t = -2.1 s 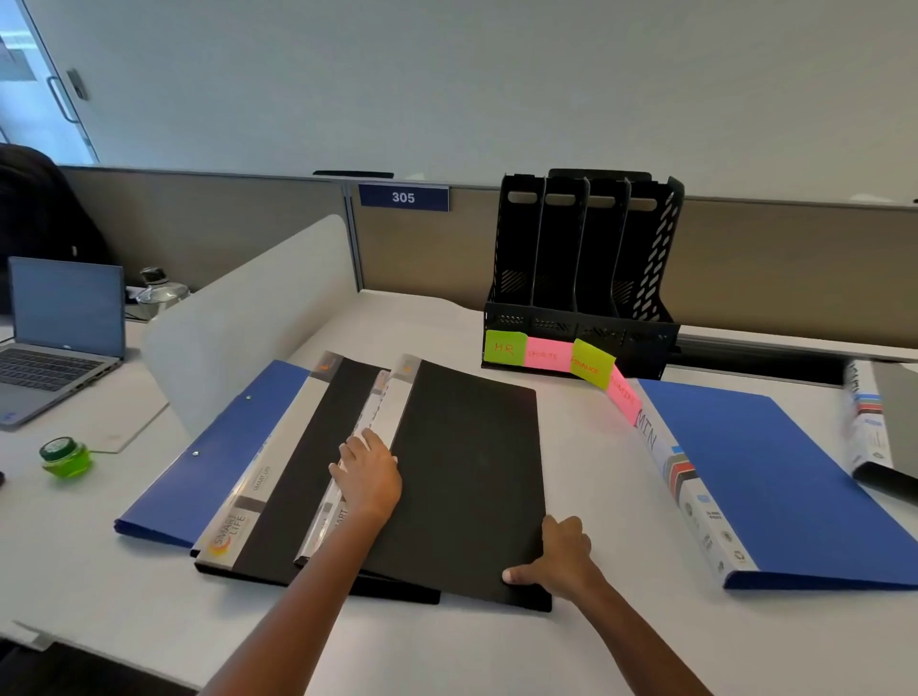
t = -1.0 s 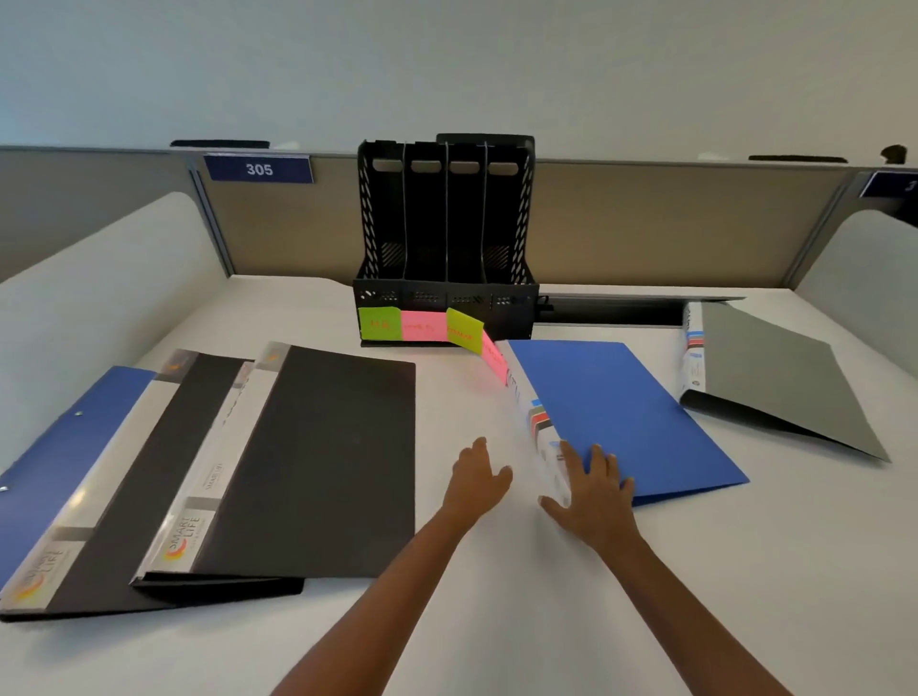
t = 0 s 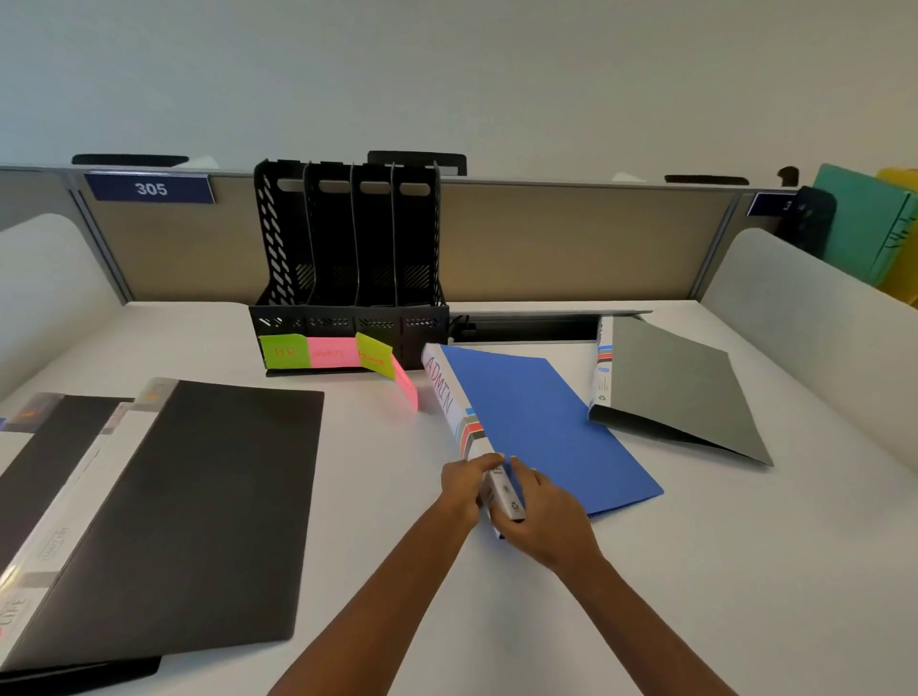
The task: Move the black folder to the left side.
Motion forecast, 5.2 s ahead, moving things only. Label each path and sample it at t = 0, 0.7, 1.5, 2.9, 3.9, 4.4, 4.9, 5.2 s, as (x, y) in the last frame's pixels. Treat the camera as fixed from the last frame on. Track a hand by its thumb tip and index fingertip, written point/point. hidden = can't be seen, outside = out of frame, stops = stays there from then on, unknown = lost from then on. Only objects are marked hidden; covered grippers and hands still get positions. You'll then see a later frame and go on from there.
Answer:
blue ADMIN ring binder: (534, 428) (465, 387) (350, 440) (406, 456) (406, 422) (417, 420) (360, 469) (344, 477)
left hand: (506, 460)/(494, 463) (444, 408)/(414, 409) (244, 460)/(205, 472) (317, 461)/(298, 474) (391, 411)/(320, 375) (398, 411)/(332, 381) (254, 481)/(237, 476) (232, 489)/(214, 483)
right hand: (485, 497)/(513, 444) (492, 441)/(496, 423) (410, 476)/(432, 478) (471, 473)/(497, 473) (447, 454)/(455, 474) (459, 451)/(467, 475) (401, 475)/(439, 469) (382, 492)/(429, 481)

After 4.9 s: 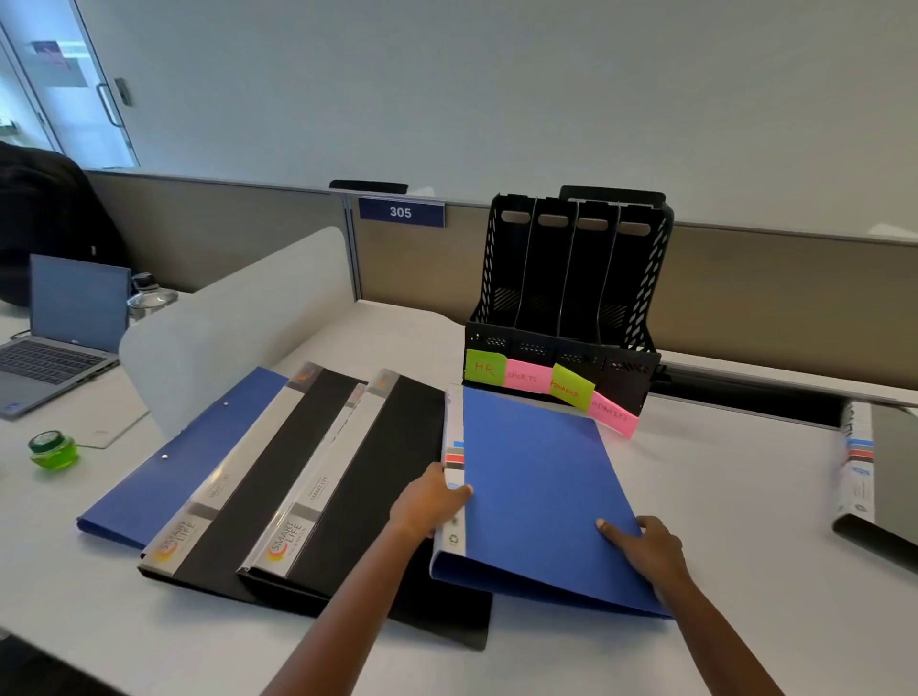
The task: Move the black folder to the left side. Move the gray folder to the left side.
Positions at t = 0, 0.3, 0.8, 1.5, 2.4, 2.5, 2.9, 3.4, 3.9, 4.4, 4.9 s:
blue ADMIN ring binder: (538, 498) (521, 501) (519, 504) (474, 493) stops
gray ADMIN ring binder: (882, 476) (882, 476) (882, 476) (882, 476) outside outside outside outside (819, 452) (722, 456) (591, 466)
left hand: (470, 486)/(451, 475) (447, 486)/(428, 475) (471, 501)/(441, 461) (786, 555)/(754, 517) (877, 494)/(864, 501) (889, 488)/(879, 497) outside/(898, 487) outside/(907, 436) (864, 430)/(809, 392) (718, 421)/(684, 385) (532, 419)/(532, 415)
right hand: (595, 521)/(630, 527) (574, 533)/(619, 536) (582, 542)/(623, 539) outside outside outside outside outside outside/(904, 517) (836, 514)/(806, 509) (684, 499)/(682, 509)

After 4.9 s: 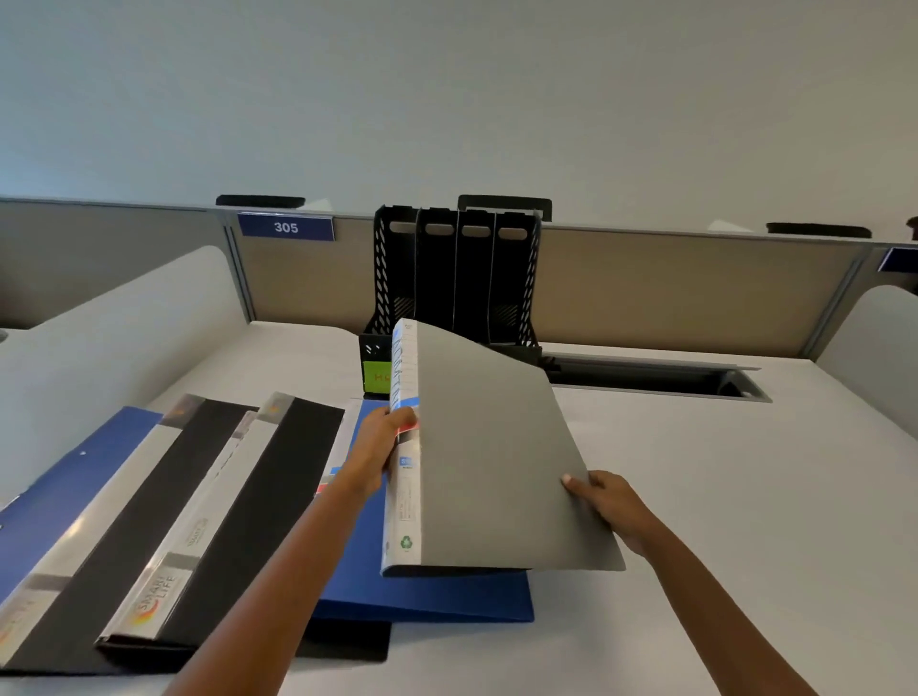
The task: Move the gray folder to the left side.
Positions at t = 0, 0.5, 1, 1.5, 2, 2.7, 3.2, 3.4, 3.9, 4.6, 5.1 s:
gray ADMIN ring binder: (488, 459) (423, 498) (386, 488) (414, 499) (510, 481) (522, 491) (498, 509) (482, 512) (459, 515) (461, 502) (451, 494)
left hand: (415, 423)/(417, 419) (352, 444)/(354, 445) (291, 441)/(296, 446) (333, 456)/(332, 463) (433, 448)/(431, 443) (450, 470)/(432, 447) (425, 484)/(406, 459) (404, 485)/(386, 459) (380, 486)/(364, 458) (382, 488)/(361, 464) (324, 477)/(302, 459)
right hand: (562, 476)/(564, 485) (505, 524)/(520, 537) (480, 503)/(487, 490) (501, 504)/(507, 510) (585, 498)/(588, 499) (595, 510)/(613, 515) (578, 527)/(595, 535) (559, 535)/(578, 541) (535, 557)/(557, 543) (466, 507)/(471, 546) (351, 474)/(379, 455)

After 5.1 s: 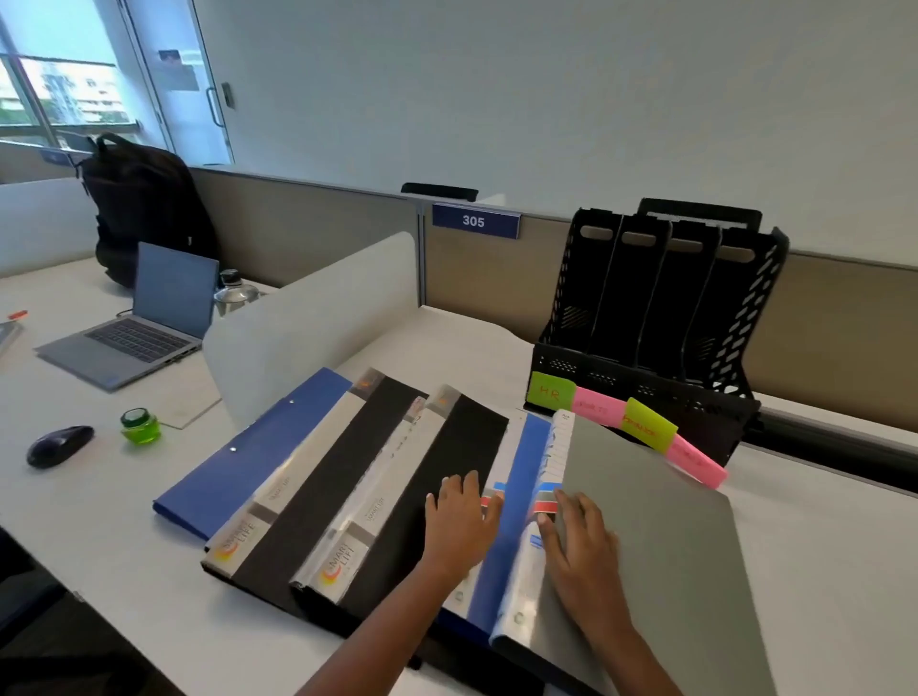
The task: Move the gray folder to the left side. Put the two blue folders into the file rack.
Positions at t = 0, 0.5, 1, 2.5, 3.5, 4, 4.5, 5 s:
blue ADMIN ring binder: (512, 509) (512, 509) (512, 509) (482, 584) (504, 567) (573, 528) (568, 536) (529, 541)
gray ADMIN ring binder: (638, 560) (625, 551) (629, 573) (593, 571) (608, 558) (656, 533) (650, 533) (623, 540)
left hand: (497, 493)/(473, 464) (427, 476)/(410, 437) (470, 489)/(462, 455) (507, 476)/(515, 497) (529, 454)/(536, 475) (620, 425)/(570, 431) (616, 423)/(587, 442) (587, 447)/(556, 466)
right hand: (542, 509)/(556, 486) (495, 526)/(525, 503) (517, 523)/(590, 497) (524, 497)/(558, 495) (668, 548)/(728, 612) (691, 540)/(721, 602) (691, 542)/(722, 600) (627, 510)/(628, 522)

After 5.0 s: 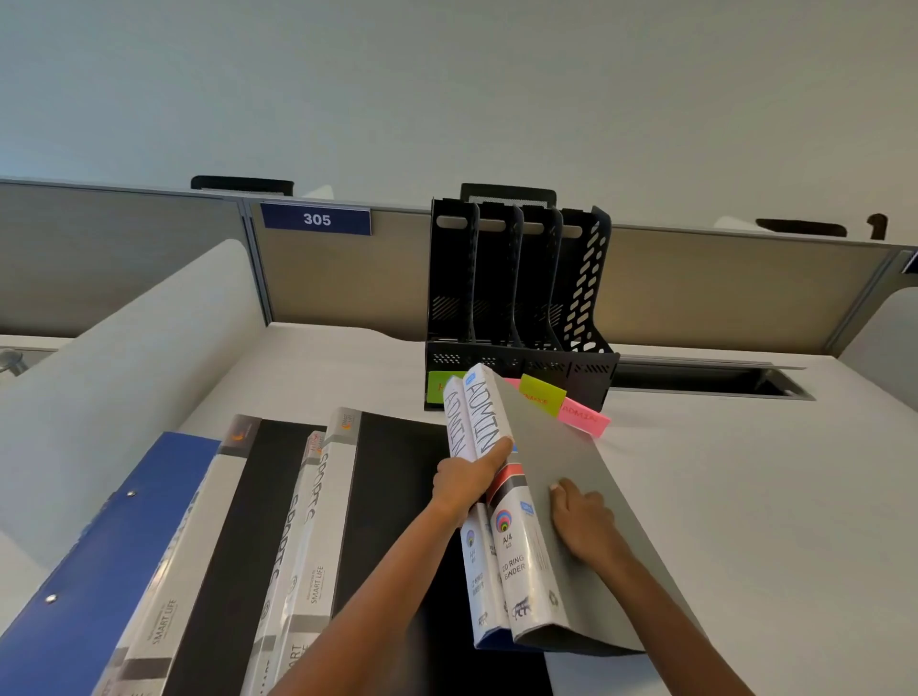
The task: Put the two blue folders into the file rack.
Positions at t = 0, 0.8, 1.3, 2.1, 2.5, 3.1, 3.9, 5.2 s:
blue ADMIN ring binder: (479, 545) (473, 596) (475, 640) (655, 560) (670, 556) (536, 398) (714, 242) (607, 225)
gray ADMIN ring binder: (562, 509) (570, 527) (561, 534) (550, 547) (564, 538) (636, 484) (791, 240) (662, 227)
left hand: (521, 438)/(479, 460) (465, 470)/(475, 492) (465, 472)/(456, 499) (493, 505)/(487, 515) (513, 479)/(514, 493) (616, 396)/(591, 424) (756, 238)/(705, 253) (568, 376)/(557, 336)
right hand: (557, 481)/(555, 490) (450, 540)/(490, 480) (448, 570)/(489, 488) (440, 580)/(477, 507) (468, 553)/(505, 481) (573, 484)/(617, 406) (738, 335)/(848, 259) (596, 276)/(659, 257)

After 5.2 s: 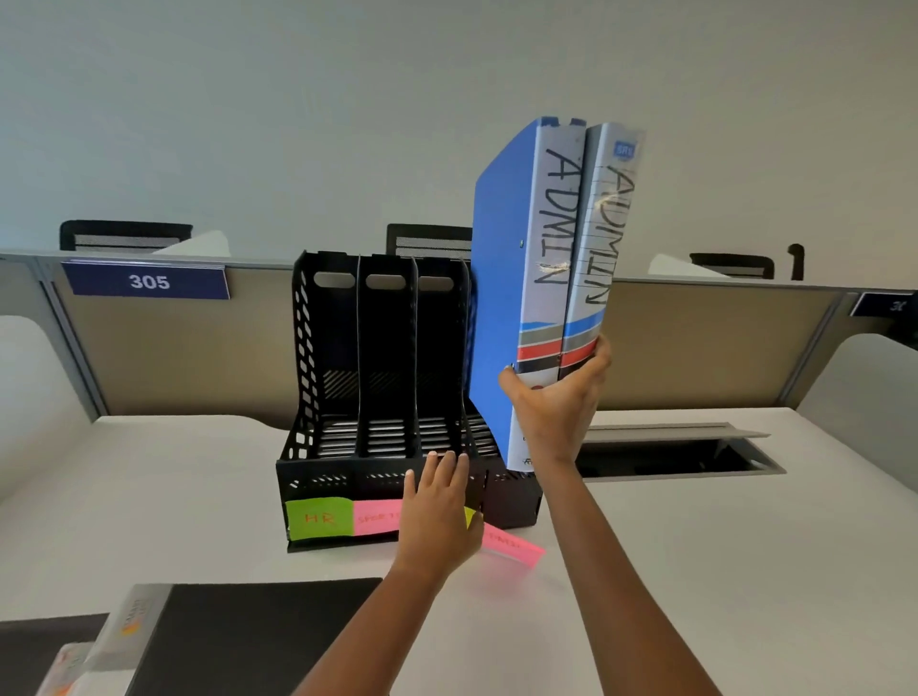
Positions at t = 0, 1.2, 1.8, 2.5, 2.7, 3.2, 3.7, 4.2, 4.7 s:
blue ADMIN ring binder: (519, 287) (513, 292) (508, 320) (490, 355) (490, 351) (488, 357) stops
gray ADMIN ring binder: (591, 287) (584, 291) (574, 324) (542, 354) (536, 332) (530, 343) (542, 363) stops
strip of green and pink sticky notes: (394, 515) (394, 515) (394, 515) (394, 515) (394, 515) (394, 515) (394, 515) (423, 509) (420, 509)
left hand: (481, 500)/(464, 439) (507, 432)/(482, 441) (489, 447)/(478, 456) (486, 446)/(469, 451) (486, 446)/(465, 452) (485, 470)/(463, 465) (432, 555)/(416, 516) (405, 694)/(388, 615) outside
right hand: (503, 364)/(589, 332) (491, 366)/(562, 349) (480, 406)/(551, 386) (471, 417)/(552, 381) (494, 340)/(559, 289) (496, 320)/(514, 290) (522, 603)/(509, 598) (521, 545)/(526, 492) (519, 560)/(534, 501)

